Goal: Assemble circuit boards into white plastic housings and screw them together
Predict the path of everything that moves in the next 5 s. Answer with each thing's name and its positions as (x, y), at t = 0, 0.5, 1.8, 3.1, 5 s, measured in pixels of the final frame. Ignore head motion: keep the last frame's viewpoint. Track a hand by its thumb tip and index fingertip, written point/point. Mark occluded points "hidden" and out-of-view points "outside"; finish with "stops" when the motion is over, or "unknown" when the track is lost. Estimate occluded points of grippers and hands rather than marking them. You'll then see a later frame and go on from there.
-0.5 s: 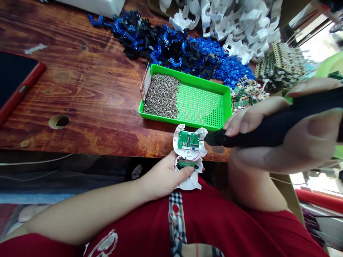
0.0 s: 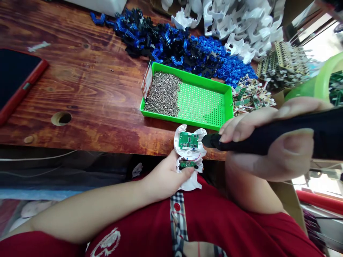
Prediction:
black electric screwdriver: (284, 134) hidden (272, 102) (298, 52) hidden
left hand: (198, 167)/(195, 149) (199, 169)/(199, 157) (196, 171)/(199, 154) (197, 173)/(198, 150) (199, 168)/(202, 151)

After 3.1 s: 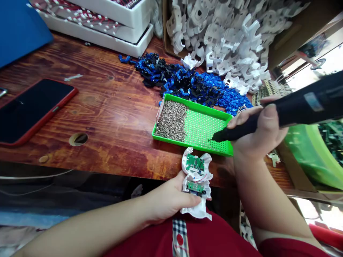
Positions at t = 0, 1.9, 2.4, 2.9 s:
black electric screwdriver: (289, 109) hidden (287, 220) hidden
left hand: (207, 203)/(206, 176) (207, 198)/(210, 178) (206, 198)/(206, 175) (209, 202)/(210, 182)

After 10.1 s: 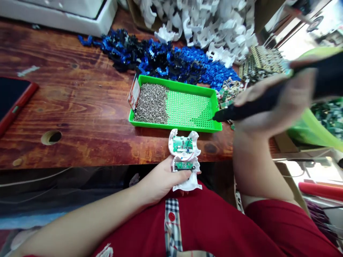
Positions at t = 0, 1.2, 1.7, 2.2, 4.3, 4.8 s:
black electric screwdriver: hidden (280, 55) (290, 146) (296, 124) hidden hidden
white plastic housing with two circuit boards: (184, 158) (185, 159) (183, 136) (124, 119) (173, 155) (173, 156)
left hand: (196, 173)/(196, 162) (195, 174)/(196, 160) (197, 148)/(200, 134) (155, 129)/(150, 116) (180, 169)/(181, 148) (183, 168)/(180, 146)

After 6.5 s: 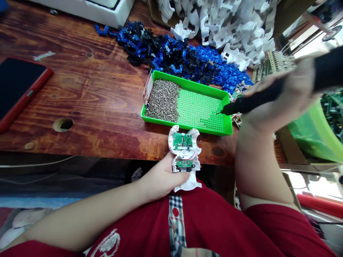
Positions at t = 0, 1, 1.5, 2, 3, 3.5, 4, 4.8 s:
black electric screwdriver: (284, 86) (265, 205) (290, 166) (307, 139) stops
white plastic housing with two circuit boards: (184, 156) (186, 156) (190, 158) (199, 164) (188, 159) (191, 161) (196, 164) (199, 161)
left hand: (195, 173)/(194, 151) (199, 173)/(194, 145) (200, 175)/(201, 160) (206, 182)/(204, 157) (192, 181)/(196, 157) (194, 183)/(205, 170) (192, 187)/(204, 166) (197, 181)/(206, 163)

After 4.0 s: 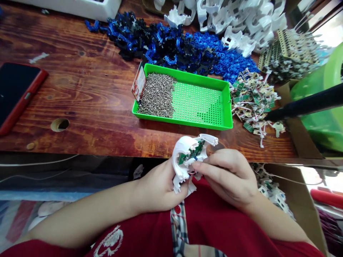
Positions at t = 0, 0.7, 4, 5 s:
white plastic housing: (178, 17) (178, 17) (190, 176) (183, 163)
green circuit board: hidden hidden outside (224, 156)
left hand: (187, 185)/(199, 163) (192, 179)/(202, 160) (181, 167)/(190, 152) (186, 183)/(188, 144)
right hand: (204, 173)/(195, 166) (218, 166)/(215, 156) outside (227, 174)/(232, 170)

